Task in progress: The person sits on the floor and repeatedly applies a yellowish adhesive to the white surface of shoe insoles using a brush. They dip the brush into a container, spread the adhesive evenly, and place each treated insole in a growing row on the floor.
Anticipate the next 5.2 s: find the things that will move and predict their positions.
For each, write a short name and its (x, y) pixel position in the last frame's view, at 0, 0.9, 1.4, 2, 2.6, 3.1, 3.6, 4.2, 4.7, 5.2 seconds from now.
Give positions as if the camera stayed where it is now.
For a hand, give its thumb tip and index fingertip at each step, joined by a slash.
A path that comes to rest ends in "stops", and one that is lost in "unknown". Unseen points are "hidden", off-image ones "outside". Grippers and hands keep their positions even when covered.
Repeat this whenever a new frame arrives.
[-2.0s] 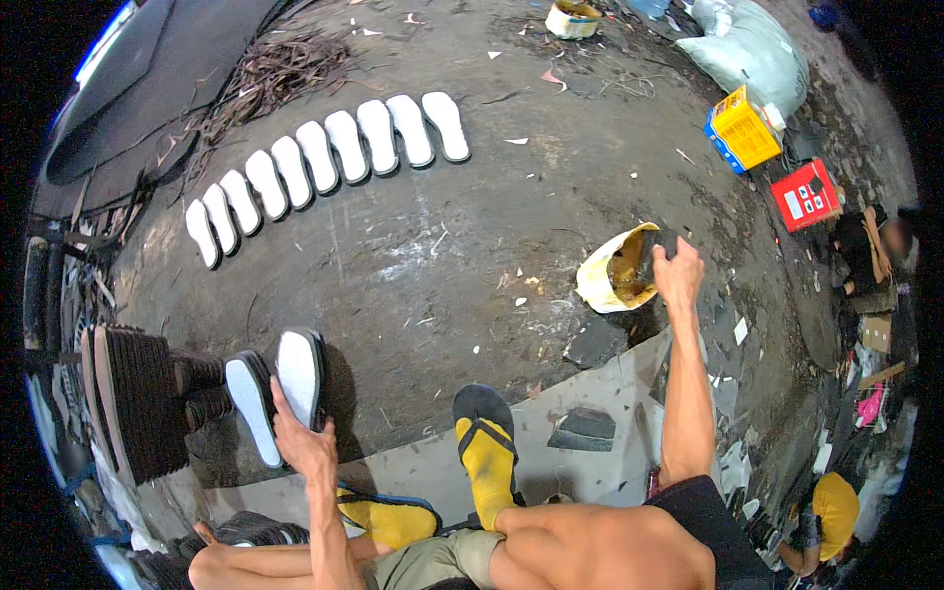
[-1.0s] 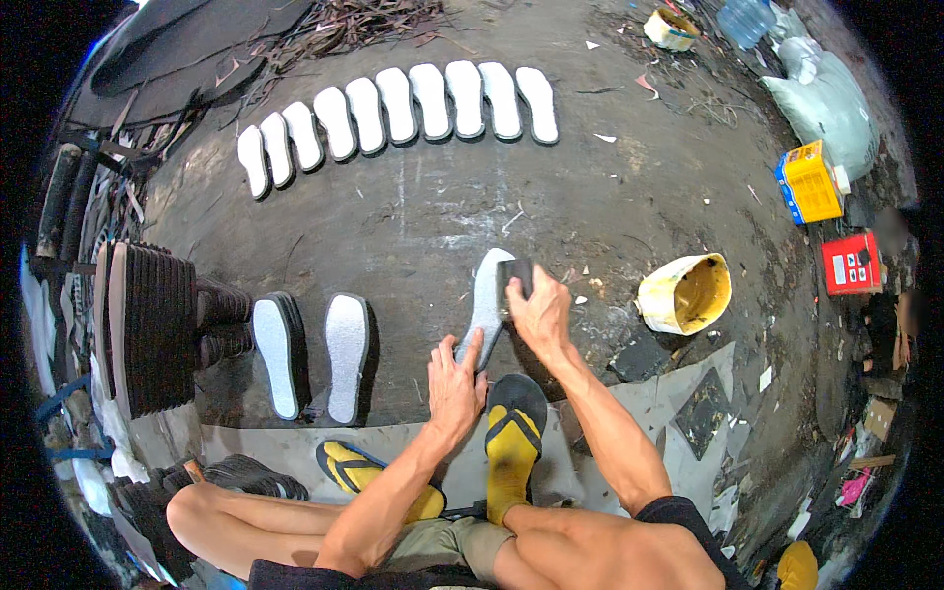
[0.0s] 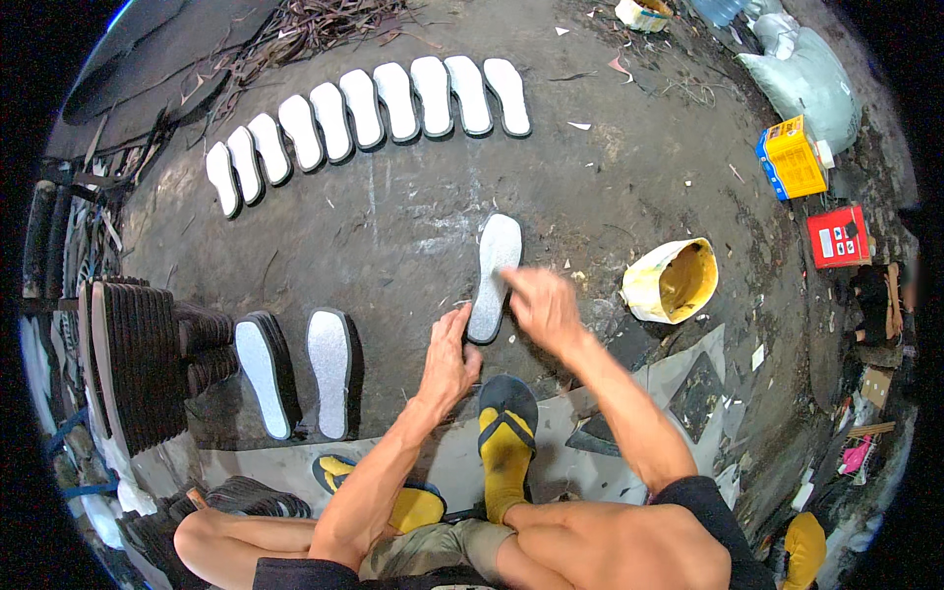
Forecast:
black glue spreader: (510, 283) (499, 280) (628, 280) (656, 289) (596, 280) (601, 291) (558, 279) (534, 258) (524, 304) (490, 286)
white insole with black edge: (494, 277) (513, 258) (515, 260) (526, 155) stops
white insole with black edge: (329, 372) (329, 372) (329, 372) (329, 372) (436, 306) (461, 322) (512, 310) (509, 300) (520, 281) (513, 289)
white insole with black edge: hidden hidden hidden hidden (382, 286) (382, 255) stops
white insole with black edge: hidden hidden hidden hidden (370, 268) (367, 228) stops
left hand: (469, 347)/(470, 303) (476, 338)/(468, 304) (515, 323)/(489, 269) (485, 273)/(445, 230) (442, 333)/(426, 294) (451, 313)/(453, 265) (510, 367)/(501, 324) (495, 363)/(494, 313) (478, 345)/(489, 307) (496, 349)/(488, 310)
right hand: (514, 300)/(507, 276) (504, 292)/(498, 276) (631, 275)/(632, 260) (661, 286)/(657, 278) (610, 271)/(605, 261) (608, 283)/(604, 270) (555, 266)/(563, 266) (541, 267)/(528, 248) (529, 319)/(522, 297) (514, 266)/(496, 257)

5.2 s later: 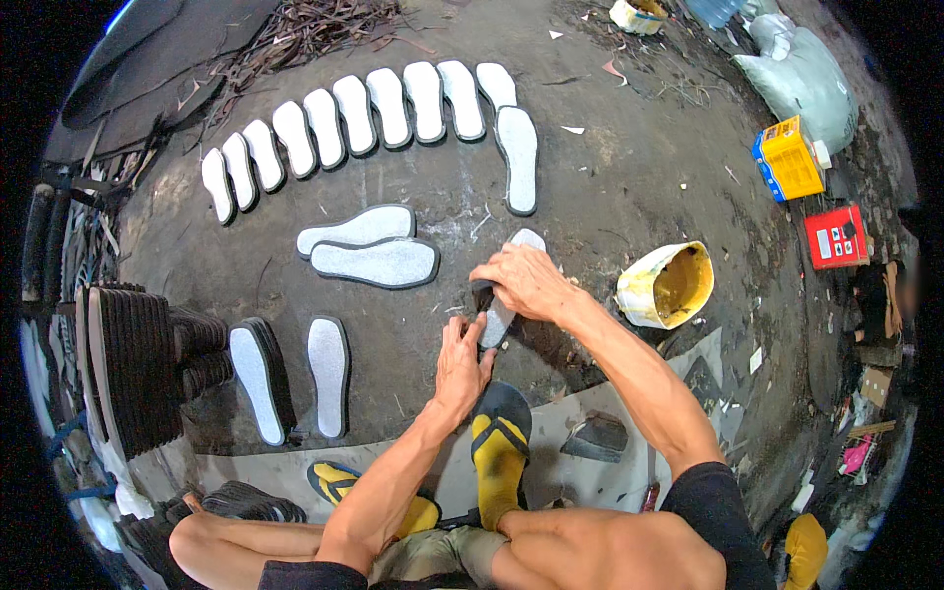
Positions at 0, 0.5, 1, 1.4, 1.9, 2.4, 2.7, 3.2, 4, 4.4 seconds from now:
black glue spreader: (482, 292) (476, 344) (644, 297) (702, 304) (725, 313) (537, 256) (511, 232) (533, 273) (484, 272) (474, 339)
white insole with black edge: (506, 295) (511, 286) (484, 198) (477, 163) stops
white insole with black edge: (375, 263) (375, 263) (375, 263) (375, 263) (302, 234) (496, 301) (497, 303) (507, 290) (504, 294) (510, 278)
left hand: (490, 355)/(481, 316) (435, 336)/(429, 302) (493, 268)/(451, 213) (410, 281)/(375, 201) (318, 274)/(288, 253) (495, 366)/(484, 324) (485, 372)/(482, 329) (495, 358)/(491, 316) (487, 355)/(481, 317) (432, 338)/(436, 316)
right hand: (507, 271)/(489, 263) (491, 352)/(484, 331) (652, 288)/(650, 276) (709, 284)/(721, 280) (722, 303)/(723, 307) (542, 256)/(550, 256) (516, 250)/(513, 234) (539, 283)/(534, 264) (505, 269)/(490, 259) (486, 352)/(473, 330)

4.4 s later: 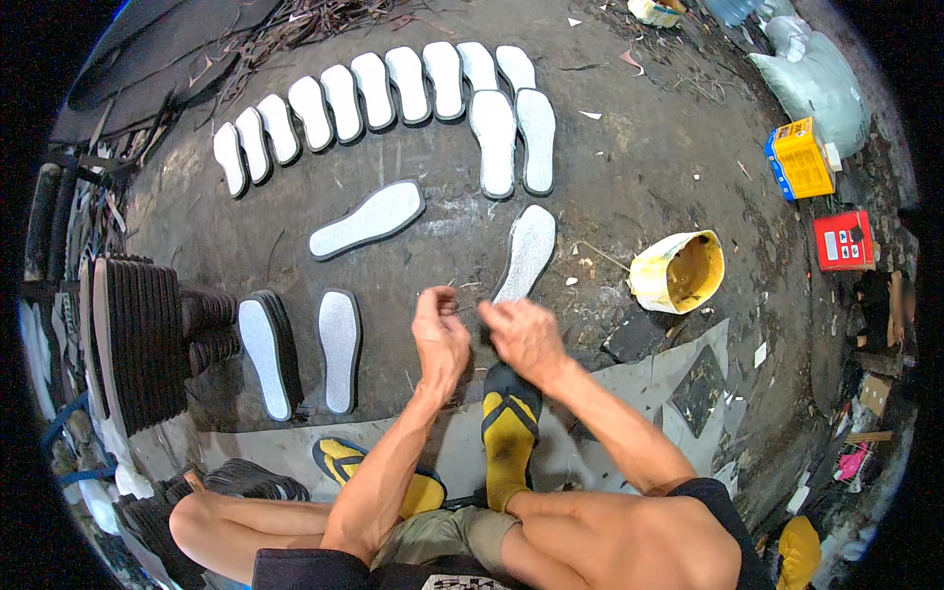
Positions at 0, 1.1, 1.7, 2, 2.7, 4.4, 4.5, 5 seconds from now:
black glue spreader: (487, 317) (603, 255) (564, 265) (678, 231) (724, 270) (565, 222) (559, 226) (543, 218)
white insole with black edge: (525, 257) (475, 214) (426, 151) (442, 146) (460, 150) stops
white insole with black edge: (367, 220) (367, 220) (367, 220) (367, 220) (380, 216) (534, 265) stops
left hand: (445, 315)/(449, 293) (436, 288)/(415, 242) (451, 206)/(405, 184) (462, 204)/(426, 179) (376, 253)/(363, 200) (508, 331)/(510, 287) (507, 329)/(509, 286) (506, 331)/(501, 291)
right hand: (499, 331)/(486, 308) (609, 258)/(597, 240) (579, 268)/(568, 246) (680, 221)/(685, 224) (723, 266)/(732, 263) (569, 234)/(568, 216) (566, 240)/(565, 222) (541, 240)/(536, 226)

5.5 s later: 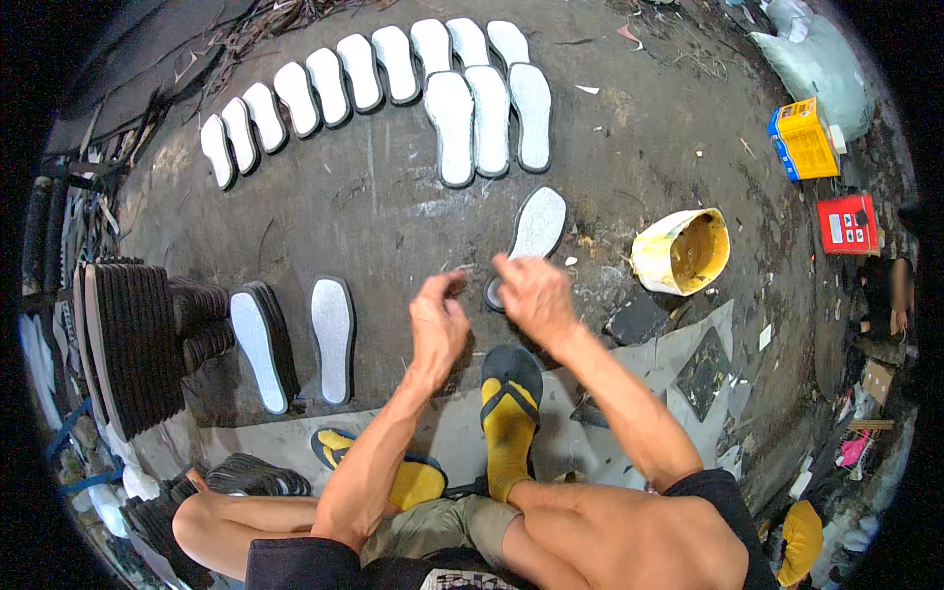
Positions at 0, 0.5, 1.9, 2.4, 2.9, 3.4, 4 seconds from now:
black glue spreader: (501, 273) (629, 241) (625, 229) (557, 197) (531, 204) (568, 245) (549, 256)
white insole with black edge: (533, 237) (526, 242) (415, 135) stops
white insole with black edge: (332, 339) (332, 339) (525, 259) (518, 261) (514, 265) (523, 254) (526, 250)
left hand: (450, 301)/(459, 273) (506, 306)/(490, 251) (510, 314)/(501, 271) (486, 327)/(493, 285) (487, 327)/(493, 285) (497, 318)/(502, 274) (477, 315)/(484, 279)
right hand: (508, 287)/(502, 265) (630, 233)/(635, 220) (622, 229)/(619, 228) (566, 191)/(567, 176) (542, 216)/(536, 201) (568, 251)/(567, 233) (549, 262)/(552, 247)

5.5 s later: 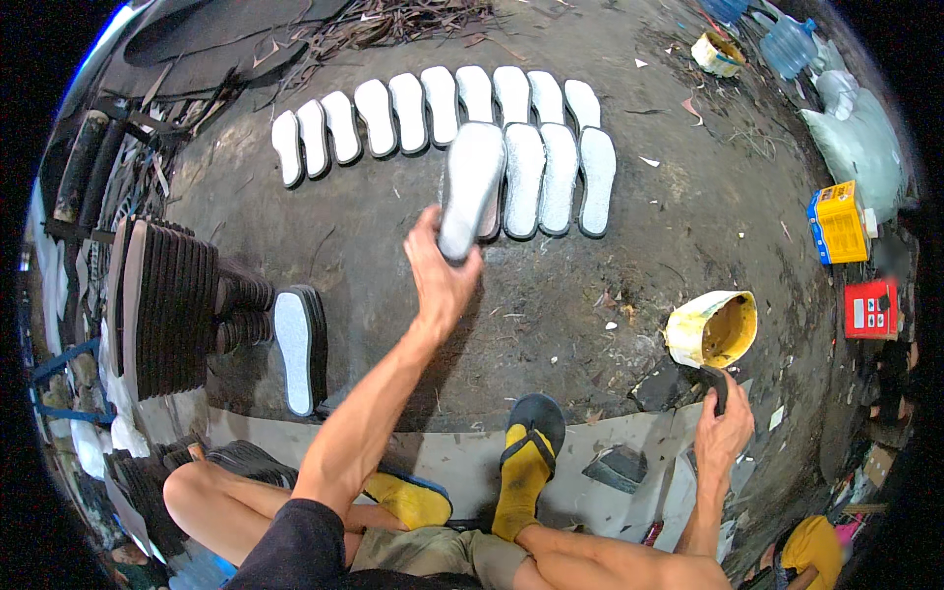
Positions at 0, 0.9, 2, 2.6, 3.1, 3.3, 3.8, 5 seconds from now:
black glue spreader: (712, 386) (764, 367) (592, 275) (560, 336) (537, 369) (604, 273) (566, 300) (754, 313)
white insole with black edge: (470, 189) (451, 181) stops
white insole with black edge: (293, 351) (335, 295) (547, 319) (552, 317) (571, 306) (568, 309) (571, 302) (416, 183)
left hand: (474, 253)/(438, 212) (355, 339)/(321, 308) (513, 379)/(526, 335) (518, 376)/(531, 332) (512, 359)/(531, 328) (530, 367)/(534, 331) (511, 362)/(525, 330) (336, 314)/(295, 295)
right hand: (714, 392)/(722, 368) (760, 360)/(761, 365) (594, 275)/(596, 259) (579, 331)/(581, 306) (555, 370)/(554, 346) (595, 285)/(594, 270) (566, 312)/(567, 295) (746, 315)/(763, 310)

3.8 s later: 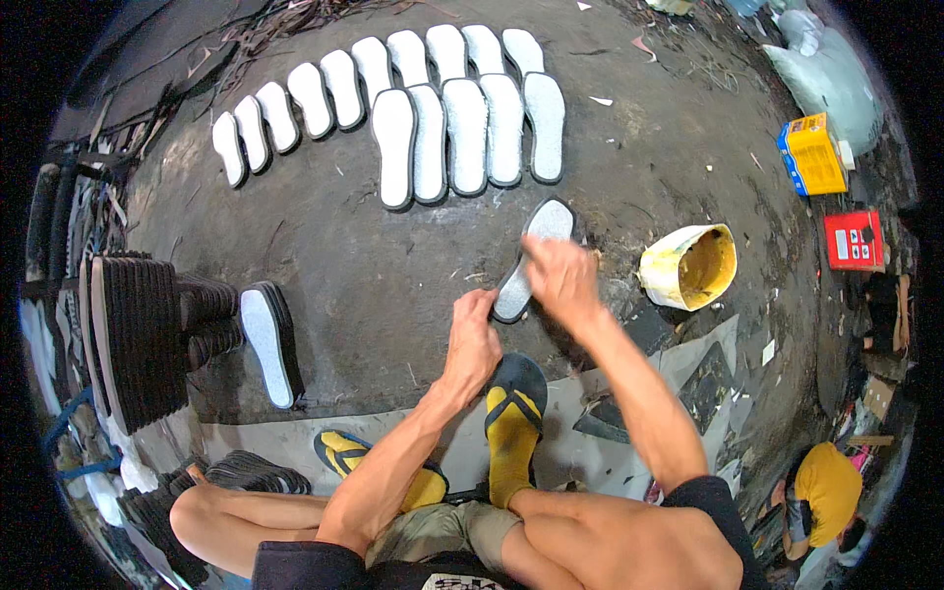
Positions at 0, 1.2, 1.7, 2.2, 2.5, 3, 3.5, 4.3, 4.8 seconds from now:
black glue spreader: (528, 252) (731, 247) (698, 332) (674, 282) (685, 285) (579, 240) (496, 244) (506, 308) (492, 260)
white insole with black edge: (534, 254) (358, 157) stops
white insole with black edge: (267, 347) (266, 347) (279, 290) (335, 286) (372, 287) (336, 303) stops
white insole with black edge: hidden hidden hidden (408, 284) (408, 284) (514, 264) (497, 290) (521, 263) (514, 272)
left hand: (481, 324)/(490, 289) (300, 304)/(257, 294) (312, 313)/(270, 297) (373, 300)/(328, 261) (403, 310)/(338, 275) (515, 306)/(507, 258) (475, 345)/(475, 303) (467, 329)/(476, 287) (495, 332)/(480, 293)
right hand: (530, 265)/(528, 246) (724, 249)/(741, 243) (713, 318)/(711, 314) (687, 271)/(683, 257) (703, 271)/(697, 259) (582, 235)/(582, 241) (523, 235)/(504, 220) (521, 318)/(511, 294) (517, 246)/(500, 232)

